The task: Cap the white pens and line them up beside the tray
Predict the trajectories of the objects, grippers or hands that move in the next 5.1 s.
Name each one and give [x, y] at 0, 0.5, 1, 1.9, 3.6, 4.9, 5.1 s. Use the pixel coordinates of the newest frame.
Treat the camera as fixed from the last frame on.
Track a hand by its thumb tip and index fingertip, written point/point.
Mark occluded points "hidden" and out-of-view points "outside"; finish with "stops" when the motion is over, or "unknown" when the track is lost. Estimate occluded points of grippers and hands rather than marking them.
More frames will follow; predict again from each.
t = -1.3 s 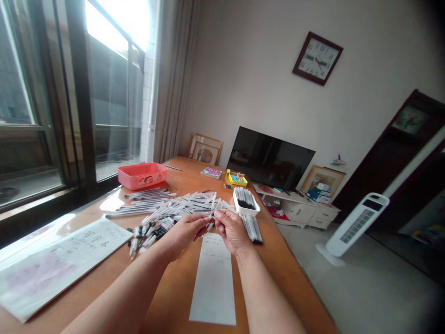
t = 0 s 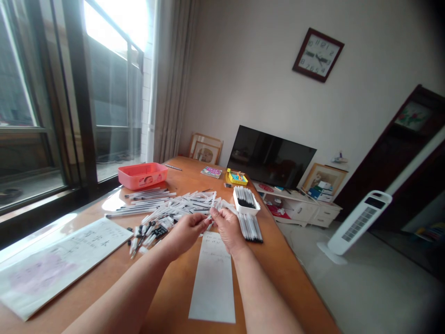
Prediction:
white pen: [211, 218] [211, 219] [211, 220] [212, 219] [221, 219] stops
left hand: [213, 221]/[210, 229] [213, 222]/[210, 228] [211, 222]/[207, 234] [212, 222]/[210, 233] [177, 213]/[179, 210] [180, 216]/[180, 215] [190, 217]/[189, 218]
right hand: [214, 210]/[215, 221] [215, 209]/[212, 216] [215, 210]/[217, 219] [217, 209]/[219, 217] [226, 207]/[225, 214] [231, 205]/[228, 211] [231, 204]/[227, 209]

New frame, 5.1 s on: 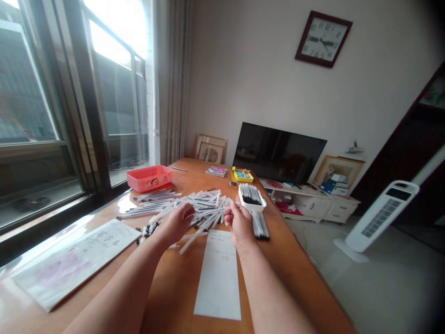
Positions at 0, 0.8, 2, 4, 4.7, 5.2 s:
white pen: [222, 213] [220, 213] [195, 211] hidden hidden hidden
left hand: [193, 216]/[192, 217] [199, 218]/[197, 219] [193, 202]/[193, 199] [188, 200]/[187, 201] [181, 199]/[179, 200] [180, 201]/[177, 203]
right hand: [233, 202]/[230, 207] [231, 203]/[228, 209] [200, 217]/[197, 214] unknown

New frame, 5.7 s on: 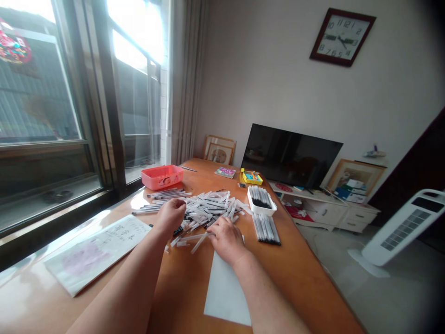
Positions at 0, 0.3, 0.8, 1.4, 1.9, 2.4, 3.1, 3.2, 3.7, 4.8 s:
white pen: [209, 234] [214, 230] [229, 218] [221, 217] [229, 217] [229, 218] [215, 224] [214, 223] [219, 220] [213, 220]
left hand: [187, 208]/[187, 207] [183, 210]/[184, 208] [184, 212]/[186, 213] [201, 210]/[198, 208] [188, 202]/[185, 203] [189, 204]/[186, 205] [203, 207]/[200, 211] [201, 200]/[202, 207] [186, 218]/[190, 214] [199, 205]/[195, 203]
right hand: [211, 235]/[207, 233] [218, 230]/[215, 229] [234, 220]/[231, 219] [230, 214]/[228, 215] [235, 221]/[235, 221] [235, 223]/[234, 223] [223, 231]/[221, 229] [223, 231]/[221, 229] [226, 227]/[225, 225] [221, 231]/[220, 229]

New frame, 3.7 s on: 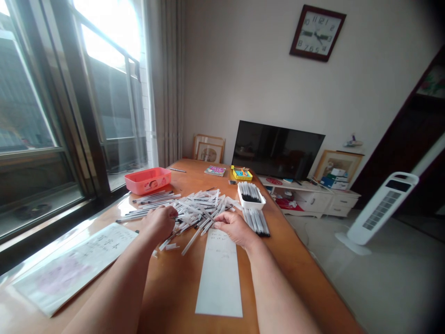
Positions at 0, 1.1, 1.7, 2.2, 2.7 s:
left hand: [174, 221]/[178, 216] [185, 206]/[182, 205] [181, 211]/[179, 210] [186, 219]/[190, 219] [193, 226]/[196, 226]

